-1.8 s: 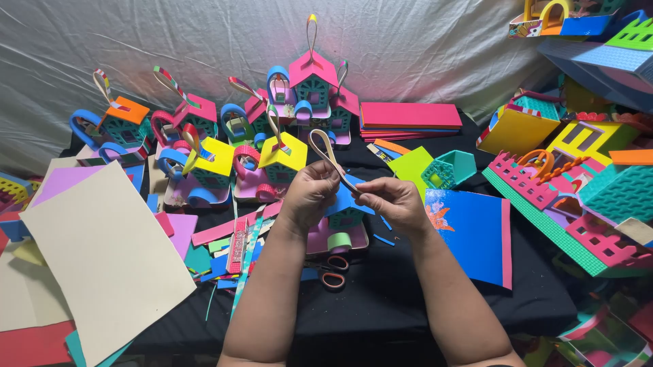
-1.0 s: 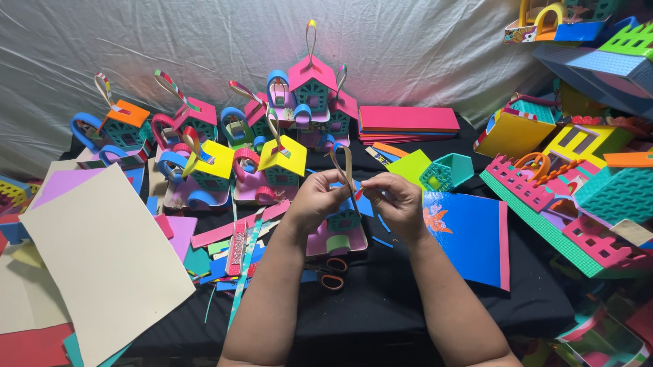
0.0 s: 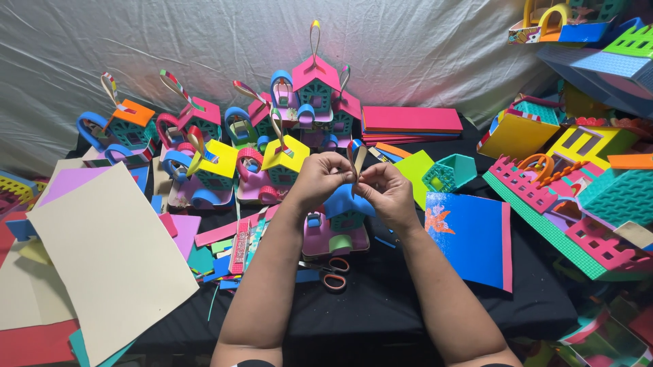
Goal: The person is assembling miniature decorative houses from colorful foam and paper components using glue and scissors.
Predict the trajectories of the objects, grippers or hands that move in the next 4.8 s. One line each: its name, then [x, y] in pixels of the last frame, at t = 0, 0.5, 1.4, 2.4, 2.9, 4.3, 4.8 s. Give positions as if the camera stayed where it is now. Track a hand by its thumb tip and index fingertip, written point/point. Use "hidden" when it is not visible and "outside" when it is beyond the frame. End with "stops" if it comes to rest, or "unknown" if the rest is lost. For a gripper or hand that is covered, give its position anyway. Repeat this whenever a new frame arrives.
multicolored folded strip loop: [357, 165] [361, 159] [365, 159] [357, 162] [358, 176] [350, 184] [352, 182]
left hand: [358, 175]/[357, 173] [354, 173]/[354, 172] [354, 186]/[358, 167] [349, 186]/[358, 178] [336, 192]/[349, 187] [343, 191]/[355, 180] [352, 192]/[354, 177]
right hand: [352, 185]/[360, 174] [349, 180]/[357, 176] [345, 186]/[353, 174] [348, 188]/[353, 179] [352, 193]/[350, 195] [372, 198]/[351, 196] [380, 191]/[364, 187]

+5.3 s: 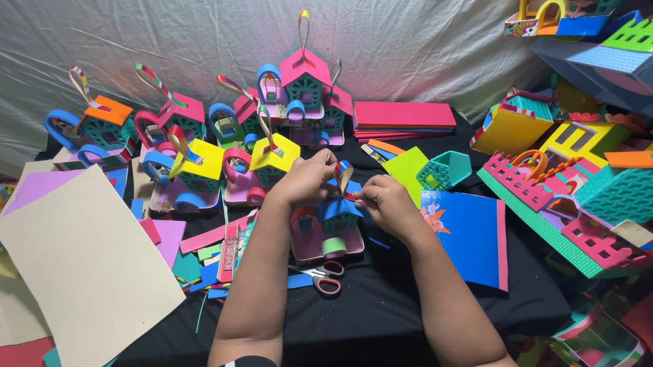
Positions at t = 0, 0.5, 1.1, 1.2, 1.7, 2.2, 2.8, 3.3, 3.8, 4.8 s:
multicolored folded strip loop: [344, 178] [345, 176] [345, 168] [342, 165] [333, 150] [342, 159] [336, 158] [329, 165] [329, 165] [284, 164]
left hand: [337, 191]/[345, 188] [342, 189]/[346, 182] [341, 184]/[343, 182] [341, 181]/[343, 180] [344, 167]/[344, 173] [355, 179]/[352, 182] [350, 175]/[352, 180] [354, 175]/[354, 185] [353, 179]/[352, 176] [314, 160]/[311, 161]
right hand: [360, 198]/[356, 198] [355, 194]/[355, 194] [338, 186]/[345, 176] [351, 180]/[351, 171] [350, 185]/[351, 169] [355, 186]/[355, 188] [350, 190]/[343, 183] [345, 191]/[355, 168] [357, 186]/[355, 174] [335, 280]/[338, 268]

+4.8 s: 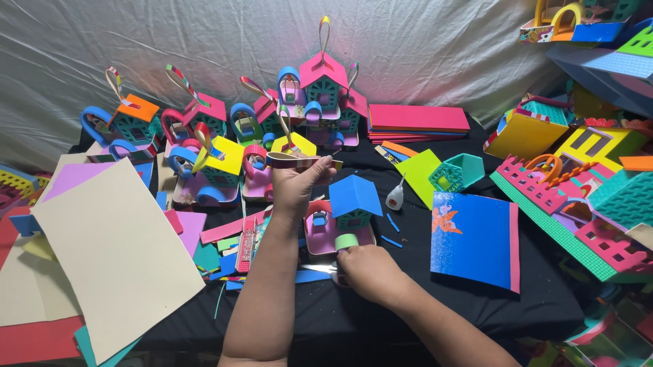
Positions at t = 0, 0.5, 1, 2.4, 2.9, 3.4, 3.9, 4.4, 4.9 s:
multicolored folded strip loop: [301, 161] [295, 170] [323, 182] [334, 191] [338, 190] [321, 186] [324, 185] [333, 191] [333, 191]
scissors with black and orange handles: [333, 271] [370, 254] [380, 194] [385, 201] [390, 200] [370, 214] [370, 216] stops
left hand: [329, 158]/[327, 160] [311, 165]/[312, 162] [343, 180]/[342, 176] [359, 194]/[357, 184] [360, 190]/[355, 190] [338, 177]/[339, 191] [342, 182]/[340, 200] [357, 186]/[354, 201] [357, 187]/[354, 200]
right hand: [345, 277]/[348, 265] [374, 262]/[354, 242] [355, 193]/[370, 171] [363, 196]/[375, 177] [367, 194]/[376, 176] [353, 225]/[362, 204] stops

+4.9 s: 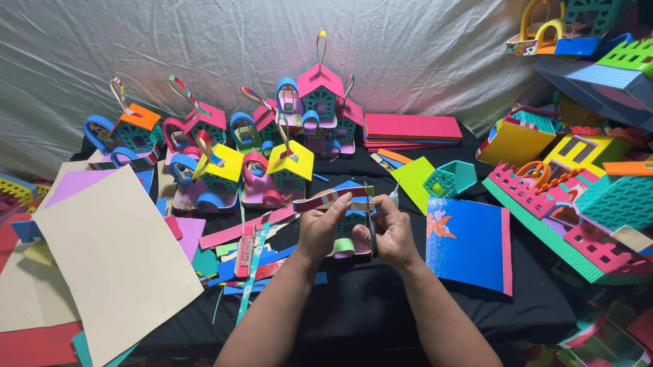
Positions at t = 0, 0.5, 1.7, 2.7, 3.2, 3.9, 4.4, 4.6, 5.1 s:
multicolored folded strip loop: [332, 197] [344, 206] [350, 210] [322, 189] [337, 201] [344, 196] stops
scissors with black and orange handles: [371, 222] [380, 234] [385, 245] [380, 271] [389, 277] stops
left hand: [354, 193]/[351, 206] [366, 205]/[360, 221] [374, 209]/[370, 224] [336, 193]/[336, 216] [350, 211]/[342, 229] [355, 205]/[355, 204] stops
right hand: [348, 225]/[360, 211] [359, 236]/[371, 226] [365, 246]/[380, 237] [397, 300]/[399, 286] [363, 210]/[364, 191] [350, 210]/[353, 206] [350, 218]/[353, 212] [350, 219]/[353, 213] [345, 221]/[351, 211]

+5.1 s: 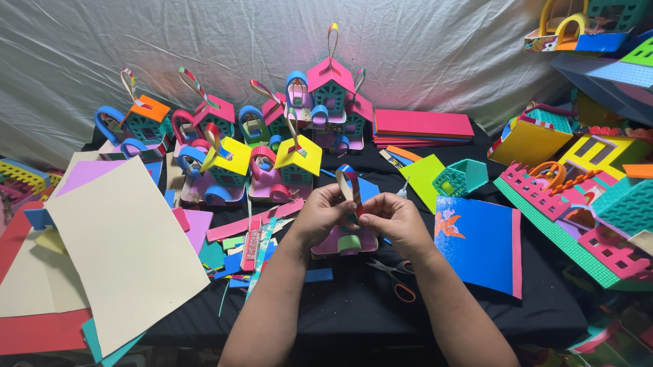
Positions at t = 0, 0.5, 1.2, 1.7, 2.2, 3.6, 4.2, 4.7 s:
multicolored folded strip loop: [350, 194] [352, 196] [339, 183] [342, 182] [342, 185] [333, 186] [343, 184] [337, 186]
left hand: [363, 201]/[361, 198] [363, 207]/[364, 207] [350, 192]/[353, 186] [358, 194]/[358, 191] [362, 195]/[358, 188] [349, 194]/[343, 190] [358, 192]/[355, 181] [353, 195]/[353, 189]
right hand: [352, 219]/[358, 209] [353, 222]/[361, 212] [355, 211]/[362, 202] [361, 207]/[364, 202] [364, 206]/[371, 194] [390, 205]/[395, 180] [370, 212]/[371, 201] [358, 215]/[361, 200]

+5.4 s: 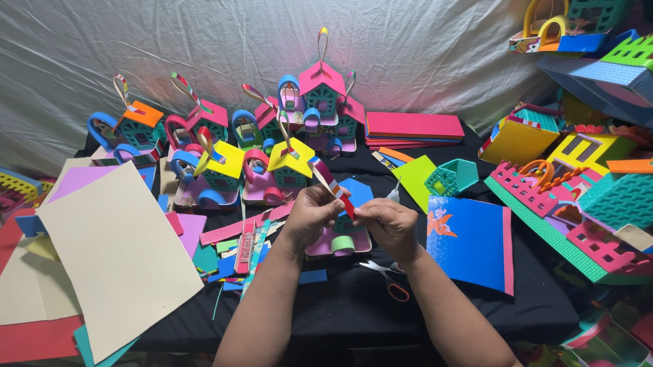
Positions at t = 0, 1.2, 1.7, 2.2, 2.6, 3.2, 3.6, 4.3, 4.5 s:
multicolored folded strip loop: [333, 187] [334, 183] [330, 186] [330, 184] [330, 184] [318, 187] stops
left hand: [350, 200]/[349, 195] [354, 201]/[351, 192] [353, 201]/[347, 194] [344, 193]/[343, 186] [345, 192]/[344, 186] [324, 188]/[329, 186] stops
right hand: [353, 216]/[352, 214] [353, 213]/[352, 209] [361, 207]/[364, 203] [357, 207]/[361, 206] [356, 205]/[359, 208] [388, 209]/[402, 189] [391, 192]/[397, 187] [394, 201]/[392, 189] [393, 198]/[389, 188]

